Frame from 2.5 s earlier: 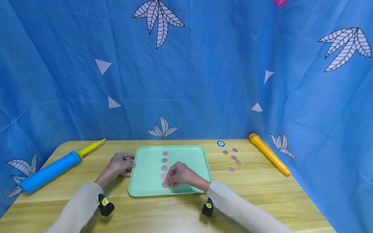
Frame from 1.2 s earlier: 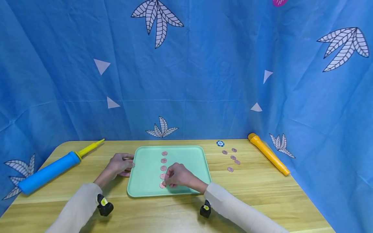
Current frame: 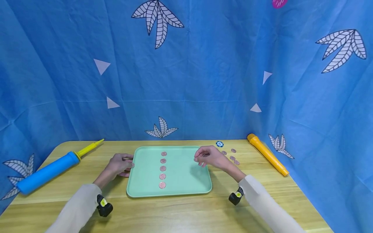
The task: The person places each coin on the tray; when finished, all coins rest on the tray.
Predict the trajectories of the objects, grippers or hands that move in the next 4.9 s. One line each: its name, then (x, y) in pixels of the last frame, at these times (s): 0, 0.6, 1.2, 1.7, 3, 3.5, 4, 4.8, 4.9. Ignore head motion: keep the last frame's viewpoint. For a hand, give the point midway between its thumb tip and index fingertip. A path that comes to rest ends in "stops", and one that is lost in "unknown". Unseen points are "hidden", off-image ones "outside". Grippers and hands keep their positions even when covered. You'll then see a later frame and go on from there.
copper coin: (234, 151) hidden hidden (233, 150) (234, 145) (224, 139) (208, 147) (187, 149) (185, 149)
right hand: (196, 159) (217, 151) (228, 146) (233, 148) (234, 145) (227, 138) (210, 145) (188, 149) (186, 149)

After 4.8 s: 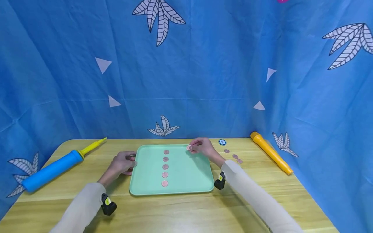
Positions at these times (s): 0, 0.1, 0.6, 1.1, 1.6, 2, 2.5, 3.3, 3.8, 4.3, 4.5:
copper coin: (189, 148) (187, 148) (178, 151) (175, 152) stops
right hand: (191, 147) (188, 147) (180, 149) (178, 151) (177, 152) (177, 153) (178, 151) (196, 142) (214, 144) (227, 146) (228, 147)

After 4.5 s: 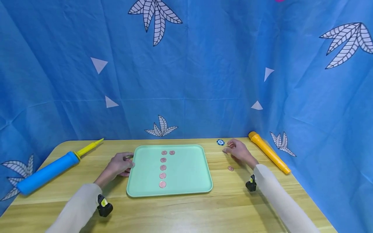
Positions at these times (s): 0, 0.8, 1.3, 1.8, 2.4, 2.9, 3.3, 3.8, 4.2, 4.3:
copper coin: (225, 151) (225, 152) (225, 151) (213, 148) (199, 153) (190, 153) (182, 156) (176, 158) (173, 159) (173, 159)
right hand: (226, 147) (225, 152) (225, 151) (214, 147) (203, 151) (193, 151) (185, 154) (178, 156) (175, 157) (175, 158)

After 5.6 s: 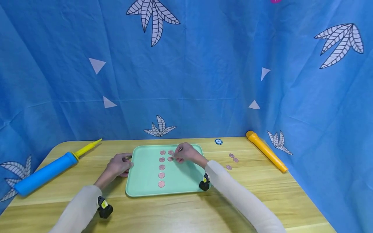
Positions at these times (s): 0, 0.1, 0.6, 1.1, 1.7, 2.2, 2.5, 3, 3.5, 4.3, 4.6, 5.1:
copper coin: (231, 155) (231, 155) (231, 155) (231, 155) (231, 155) (231, 155) (231, 156) (231, 155) (230, 153) (217, 154) (208, 155) (193, 161)
right hand: (176, 156) (177, 154) (188, 149) (206, 143) (227, 148) (232, 153) (231, 154) (231, 154) (231, 151) (219, 152) (211, 155) (196, 159)

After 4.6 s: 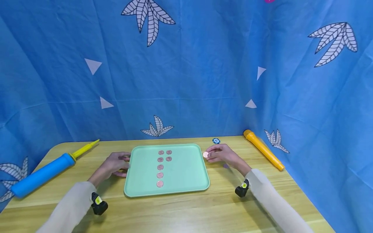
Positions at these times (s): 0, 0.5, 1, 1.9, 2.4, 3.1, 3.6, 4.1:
copper coin: (206, 155) (191, 160) (177, 164) (170, 166) stops
right hand: (208, 154) (194, 159) (180, 163) (173, 164) (173, 165) (184, 156) (206, 149) (221, 148)

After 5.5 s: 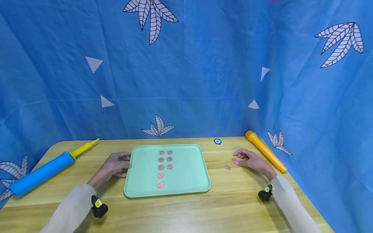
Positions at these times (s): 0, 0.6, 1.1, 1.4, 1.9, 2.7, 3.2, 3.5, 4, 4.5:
copper coin: (234, 160) (235, 160) (233, 154) (227, 153) (213, 155) (192, 165) (176, 173) stops
right hand: (234, 159) (235, 158) (235, 152) (229, 152) (216, 154) (195, 165) (180, 171) (176, 170) (178, 170) (181, 167)

